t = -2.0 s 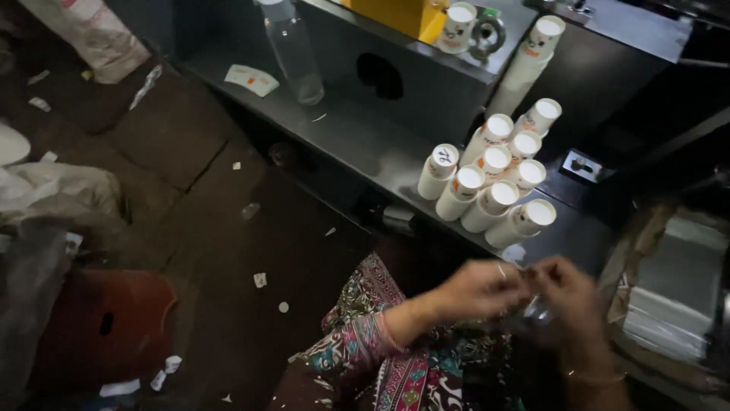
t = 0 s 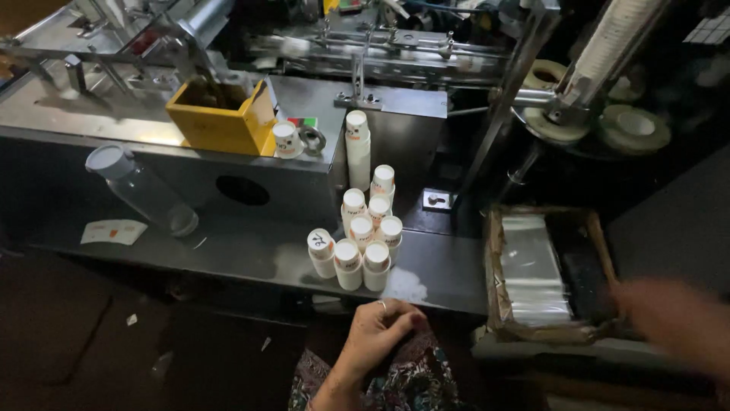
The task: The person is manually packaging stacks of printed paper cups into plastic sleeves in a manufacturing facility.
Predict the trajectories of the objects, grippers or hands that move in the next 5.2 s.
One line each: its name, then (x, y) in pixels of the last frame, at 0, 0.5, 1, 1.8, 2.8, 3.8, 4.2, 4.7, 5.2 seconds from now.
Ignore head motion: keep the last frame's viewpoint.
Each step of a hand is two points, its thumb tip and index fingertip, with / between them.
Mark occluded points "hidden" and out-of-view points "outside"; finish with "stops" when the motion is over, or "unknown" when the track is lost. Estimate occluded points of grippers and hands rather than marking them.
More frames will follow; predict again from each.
long stack of paper cups: hidden hidden hidden (451, 262) (432, 271) (442, 168) (353, 105) hidden hidden
tall stack of paper cups: (358, 151) (358, 151) (358, 151) (358, 151) (358, 151) (358, 151) (357, 160) (443, 160) (493, 261)
left hand: (415, 318)/(420, 317) (389, 310)/(393, 312) (375, 291)/(387, 295) (416, 321)/(402, 300) (401, 302)/(400, 304) (425, 287)/(428, 291) (421, 312)/(421, 314) (424, 315)/(426, 313) (450, 311)/(438, 281)

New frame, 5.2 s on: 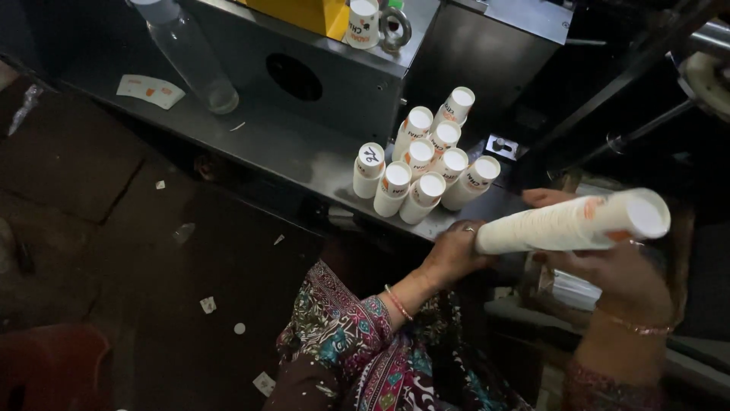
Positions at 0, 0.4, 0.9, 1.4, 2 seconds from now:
tall stack of paper cups: (567, 224) (523, 212) (514, 199) (520, 203) (501, 227)
left hand: (496, 262)/(491, 229) (441, 241)/(434, 238) (443, 229)/(438, 230) (451, 228)/(449, 236) (453, 248)/(446, 248)
right hand: (535, 254)/(535, 213) (485, 231)/(492, 199) (472, 226)/(485, 190) (471, 225)/(483, 195) (474, 254)/(479, 229)

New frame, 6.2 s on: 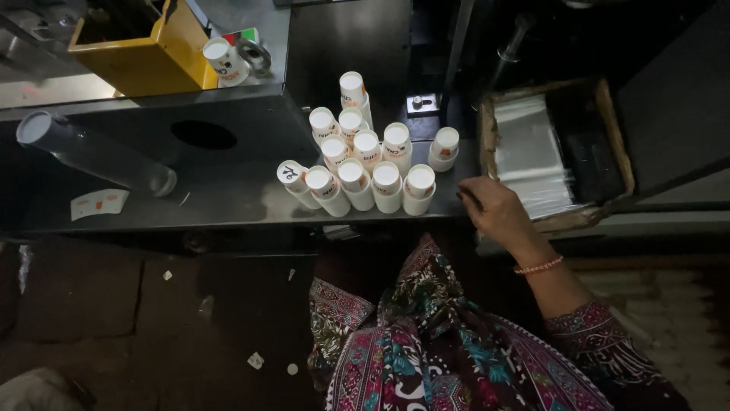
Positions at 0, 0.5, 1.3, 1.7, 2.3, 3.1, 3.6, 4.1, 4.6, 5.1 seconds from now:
short stack of paper cups: (419, 191) (419, 191) (419, 191) (419, 191) (419, 191) (424, 254) (431, 264) (563, 257) hidden hidden
clear plastic sleeve: hidden hidden (498, 193) (474, 272) (456, 286) (425, 258) (432, 259) (563, 257) hidden hidden
clear plastic sleeve: hidden hidden hidden hidden hidden hidden hidden hidden (524, 125) (482, 216)
right hand: (462, 196)/(462, 186) (478, 187)/(477, 175) (515, 192)/(510, 185) (485, 225)/(473, 223) (440, 243)/(440, 241) (426, 207)/(424, 196) (451, 198)/(448, 197) (561, 269)/(565, 259) (501, 154)/(502, 151) (501, 217)/(493, 215)

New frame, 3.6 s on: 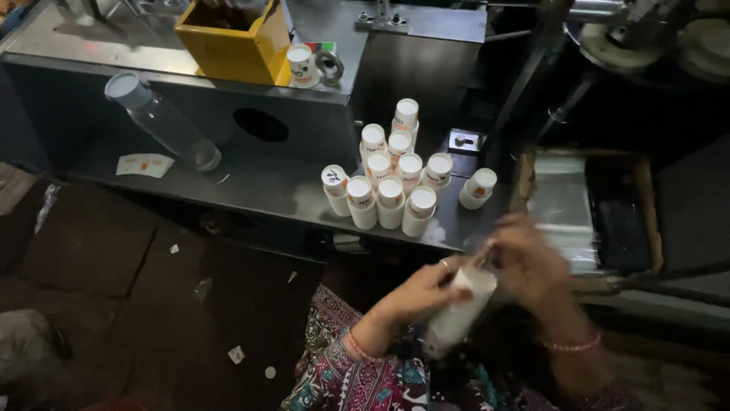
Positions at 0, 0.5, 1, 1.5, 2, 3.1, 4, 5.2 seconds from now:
short stack of paper cups: (461, 308) (587, 332) hidden hidden hidden hidden hidden hidden
short stack of paper cups: (419, 211) (419, 211) (419, 211) (419, 211) (419, 211) (419, 211) (435, 237) (448, 299)
clear plastic sleeve: (462, 304) (587, 333) hidden hidden hidden hidden hidden hidden
clear plastic sleeve: hidden hidden (570, 195) (518, 273) (541, 304) (467, 308) (471, 205) (446, 310)
left hand: (467, 289)/(473, 263) (465, 281)/(467, 278) (450, 275)/(452, 275) (491, 268)/(497, 254) (458, 265)/(464, 251) (431, 263)/(441, 281) (407, 243)/(407, 241) (440, 238)/(444, 230)
right hand: (493, 248)/(491, 247) (583, 345)/(588, 335) (542, 217)/(543, 214) (538, 278)/(530, 274) (488, 274)/(482, 268) (473, 263)/(472, 275) (443, 229)/(441, 218) (475, 245)/(476, 243)

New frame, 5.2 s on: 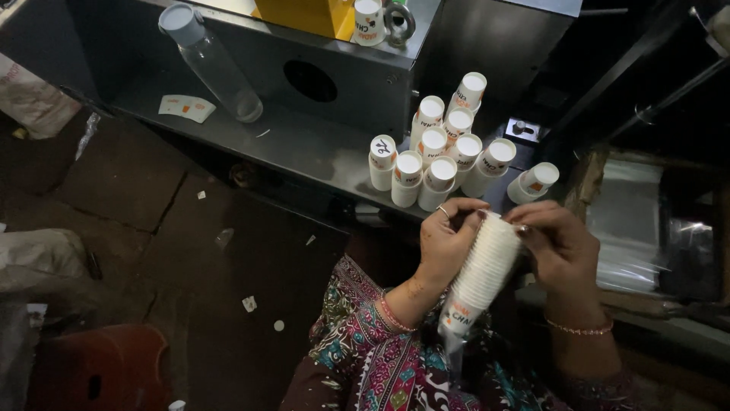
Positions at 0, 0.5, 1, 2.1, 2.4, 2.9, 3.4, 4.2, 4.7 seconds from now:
short stack of paper cups: (479, 277) (492, 314) (494, 319) hidden hidden hidden hidden hidden hidden
clear plastic sleeve: (476, 288) (494, 301) (495, 314) hidden hidden hidden hidden hidden hidden
clear plastic sleeve: hidden hidden hidden hidden (622, 198) (537, 270) (471, 275) (483, 279) (479, 291)
left hand: (481, 214)/(486, 206) (496, 234)/(501, 244) (500, 271)/(511, 260) (507, 292)/(509, 284) (483, 275)/(486, 270) (520, 261)/(521, 241) (473, 235)/(465, 247) (469, 268)/(489, 250) (467, 261)/(461, 272)
right hand: (521, 226)/(523, 223) (513, 267)/(512, 262) (521, 291)/(520, 276) (632, 275)/(633, 265) (592, 225)/(592, 221) (553, 268)/(553, 263) (513, 227)/(508, 220) (492, 260)/(486, 231) (486, 265)/(490, 267)

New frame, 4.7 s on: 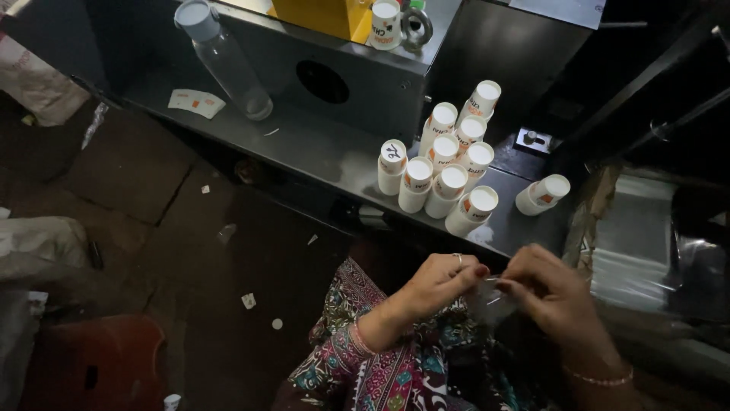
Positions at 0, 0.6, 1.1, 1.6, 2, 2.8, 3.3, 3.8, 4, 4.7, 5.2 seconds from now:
short stack of paper cups: (472, 211) (466, 255) (461, 285) (473, 328) (683, 403) hidden hidden hidden hidden hidden hidden
short stack of paper cups: (477, 161) (477, 161) (477, 161) (477, 161) (477, 161) (477, 161) (470, 163) (460, 205) (467, 201) stops
clear plastic sleeve: (493, 306) (496, 232) (455, 289) (459, 330) (672, 404) hidden hidden hidden hidden hidden hidden
clear plastic sleeve: hidden hidden hidden hidden hidden (552, 299) (458, 301) (464, 311) (478, 308) (481, 311) (509, 219)
left hand: (481, 275)/(474, 285) (458, 214)/(458, 207) (452, 229)/(453, 222) (495, 303)/(499, 292) (482, 260)/(484, 264) (511, 270)/(516, 259) (472, 268)/(460, 270) (467, 289)/(466, 285) (471, 291)/(483, 278) (472, 277)/(464, 277) (457, 210)/(462, 207)
right hand: (500, 280)/(504, 282) (499, 196)/(498, 191) (480, 240)/(473, 230) (496, 313)/(510, 298) (654, 359)/(659, 359) (576, 294)/(572, 291) (476, 181)/(483, 166) (472, 215)/(488, 205) (494, 231)/(502, 216) (475, 266)/(476, 266) (504, 182)/(498, 180)

